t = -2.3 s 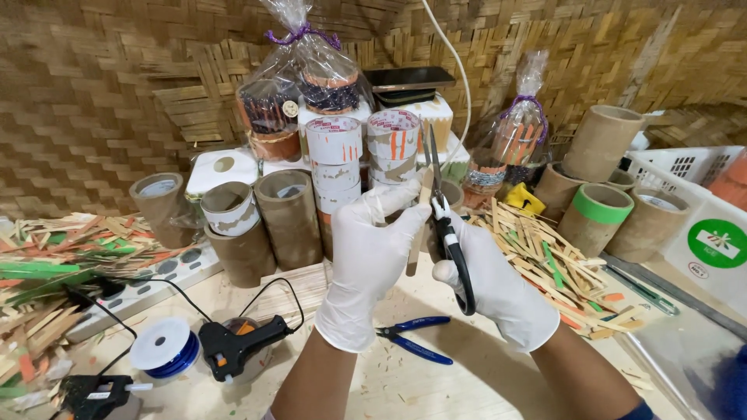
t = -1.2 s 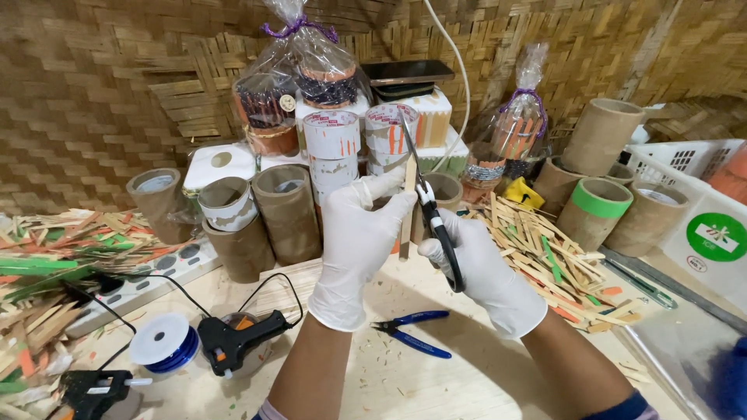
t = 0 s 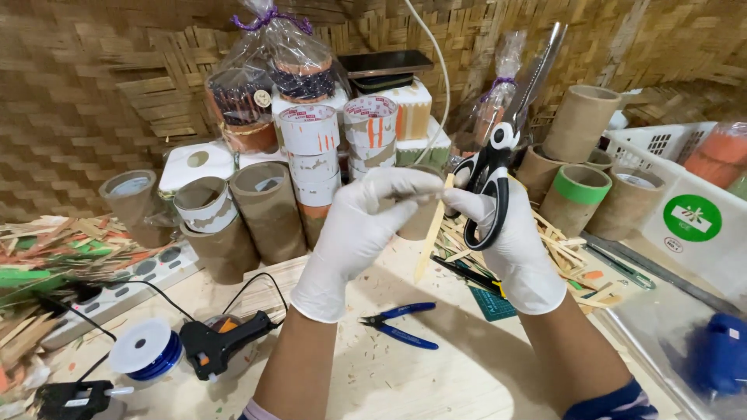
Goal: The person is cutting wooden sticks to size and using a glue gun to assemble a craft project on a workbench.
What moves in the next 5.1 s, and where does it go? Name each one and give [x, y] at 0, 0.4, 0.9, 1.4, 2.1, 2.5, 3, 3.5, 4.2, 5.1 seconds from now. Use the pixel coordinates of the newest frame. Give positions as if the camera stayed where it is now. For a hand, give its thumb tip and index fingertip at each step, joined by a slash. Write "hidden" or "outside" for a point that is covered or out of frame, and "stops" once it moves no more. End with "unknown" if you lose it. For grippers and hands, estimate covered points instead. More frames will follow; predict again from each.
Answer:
black and white scissors: [503, 140] [458, 158] [409, 194] [408, 193] [407, 195] [408, 198] [412, 197] [411, 195] stops
wooden craft stick: [434, 226] [407, 214] [385, 197] [389, 198] [386, 202] [387, 203] [391, 206] stops
left hand: [430, 204]/[440, 187] [415, 206]/[406, 180] [395, 182]/[381, 162] [397, 186]/[381, 164] [395, 188]/[378, 167] [397, 188]/[381, 167] stops
right hand: [438, 194]/[456, 183] [422, 197]/[431, 195] [406, 219]/[401, 233] [398, 221]/[403, 233] [399, 227]/[407, 238] [398, 230]/[408, 237] [406, 225]/[409, 243] [402, 226]/[410, 241] [404, 229]/[409, 237] [398, 229]/[410, 237]

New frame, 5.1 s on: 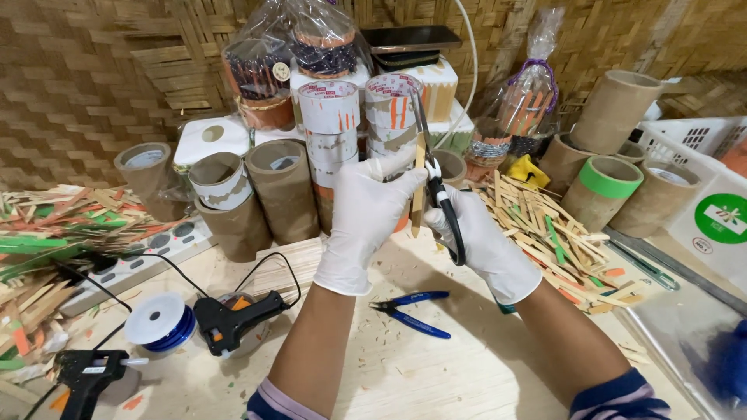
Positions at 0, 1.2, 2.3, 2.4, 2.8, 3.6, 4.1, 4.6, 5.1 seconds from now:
black and white scissors: [434, 175] [443, 180] [449, 188] [450, 188] [451, 190] [450, 191] [439, 191] [457, 245] [536, 282]
wooden craft stick: [419, 186] [399, 134] [435, 153] [438, 151] [440, 153] [442, 155] [429, 154] [458, 221] [479, 270]
left hand: [427, 166]/[412, 146] [396, 138]/[408, 139] [438, 166]/[427, 149] [438, 165]/[427, 148] [441, 167]/[432, 153] [441, 170]/[430, 157] [428, 158]/[424, 146] [443, 148]/[442, 138] [477, 262]/[477, 254]
right hand: [419, 214]/[431, 223] [430, 221]/[425, 230] [438, 231]/[423, 237] [437, 230]/[426, 236] [436, 237]/[437, 230] [433, 240]/[440, 232] [416, 235]/[440, 231] [443, 272]/[454, 277] [505, 294]/[502, 300]

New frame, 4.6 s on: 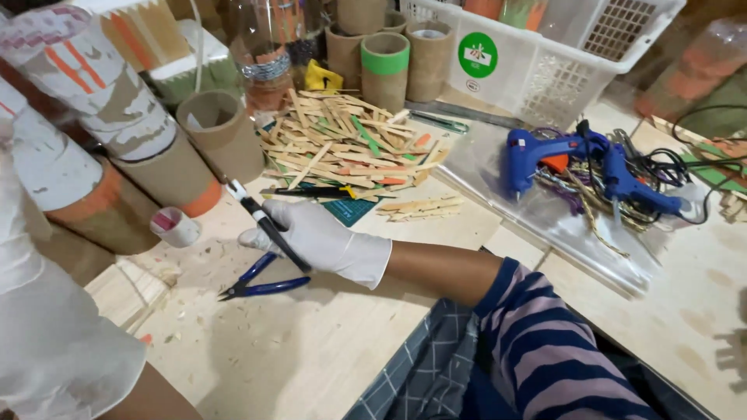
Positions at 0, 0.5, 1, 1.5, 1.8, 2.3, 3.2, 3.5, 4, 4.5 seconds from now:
black and white scissors: [246, 202] [346, 194] [360, 251] [369, 203] [366, 228] [374, 222] [342, 286] [351, 271] [350, 281] [353, 285]
wooden craft stick: [198, 187] [275, 218] [317, 265] [328, 262] [337, 274] [313, 239] [310, 238] stops
left hand: [91, 107]/[74, 95] [268, 211]/[262, 203] [318, 264]/[317, 258] [302, 271]/[321, 258] [324, 279]/[329, 265] [308, 272]/[296, 247] [308, 280]/[303, 268] [294, 275]/[305, 261] [314, 280]/[320, 277] [318, 282]/[324, 282]
right hand: [243, 239]/[265, 235] [324, 220]/[327, 226] [341, 277]/[346, 264] [347, 257]/[350, 248] [354, 264]/[355, 245] [362, 261]/[354, 257] [353, 328]/[365, 340] [356, 312]/[364, 310] [359, 330]/[367, 320] [369, 331]/[367, 320]

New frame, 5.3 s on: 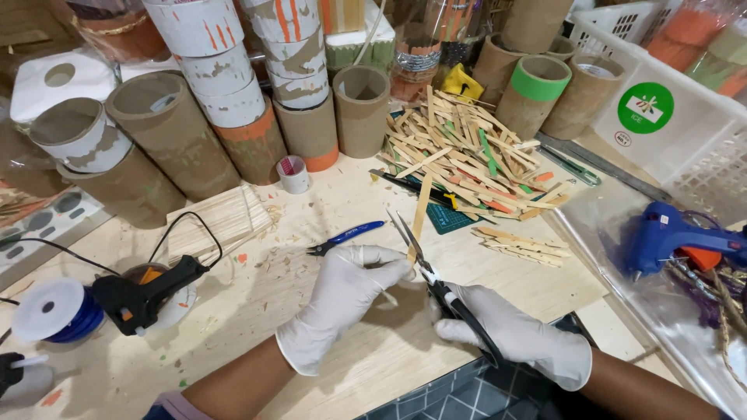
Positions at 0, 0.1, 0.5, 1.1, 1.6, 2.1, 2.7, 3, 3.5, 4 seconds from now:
left hand: [410, 265]/[413, 263] [410, 264]/[413, 266] [411, 266]/[414, 266] [410, 267]/[413, 268] [410, 269]/[413, 269] [411, 272]/[413, 275] [414, 276]/[417, 281] [414, 277]/[416, 281] [412, 276]/[414, 279] [408, 267]/[409, 270]
right hand: [432, 327]/[439, 323] [432, 327]/[438, 324] [429, 327]/[440, 325] [429, 331]/[441, 328] [432, 337]/[441, 334] [430, 337]/[444, 331] [438, 337]/[449, 336] [446, 339]/[450, 335] [436, 339]/[449, 328] [450, 341]/[443, 338]

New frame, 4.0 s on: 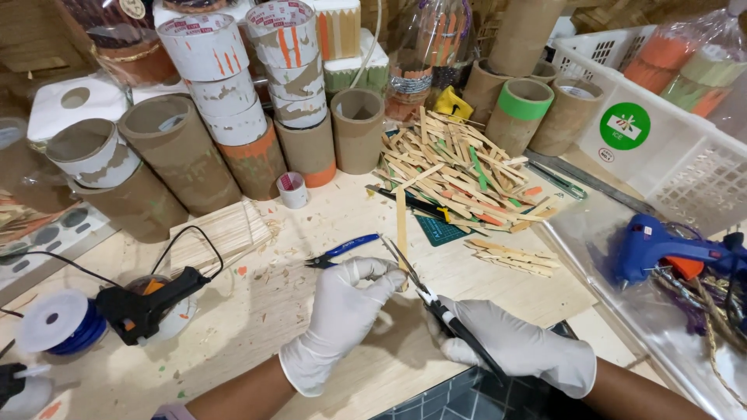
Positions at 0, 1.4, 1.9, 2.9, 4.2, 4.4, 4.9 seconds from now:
wooden craft stick: [402, 237] [406, 246] [411, 246] [408, 267] [408, 276] [403, 272] [405, 278]
left hand: [402, 275]/[403, 278] [405, 282]/[408, 288] [403, 286]/[403, 287] [407, 276]/[408, 277] [408, 281]/[407, 281] [402, 277]/[400, 282] [404, 279]/[401, 293]
right hand: [443, 346]/[436, 344] [438, 345]/[443, 331] [437, 338]/[439, 329] [433, 341]/[436, 334] [433, 344]/[446, 333] [426, 345]/[447, 331] [444, 352]/[440, 339]

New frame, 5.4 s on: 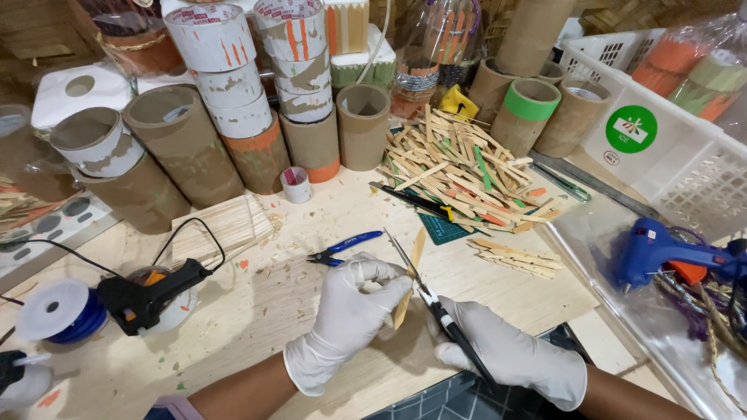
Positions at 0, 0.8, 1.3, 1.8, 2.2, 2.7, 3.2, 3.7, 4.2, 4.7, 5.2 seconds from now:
black and white scissors: [432, 302] [433, 302] [430, 303] [430, 301] [438, 283] [430, 293] stops
wooden craft stick: [410, 278] [410, 280] [408, 280] [396, 266] [404, 285] [397, 291] [399, 292] [402, 295] [394, 288] [399, 293] [399, 296]
left hand: [409, 278]/[403, 295] [409, 281]/[396, 308] [406, 284]/[407, 294] [394, 271]/[396, 271] [402, 276]/[405, 278] [404, 270]/[408, 275] [406, 273]/[409, 279] [408, 276]/[410, 281] [400, 268]/[404, 270] [405, 275]/[409, 272] [406, 277]/[411, 277]
right hand: [445, 353]/[440, 342] [453, 355]/[446, 340] [440, 345]/[447, 334] [437, 350]/[443, 332] [439, 321]/[448, 324] [436, 339]/[439, 334] [436, 345]/[442, 331] [430, 339]/[449, 327] [433, 341]/[439, 327] [445, 343]/[441, 333] [436, 334]/[443, 329]

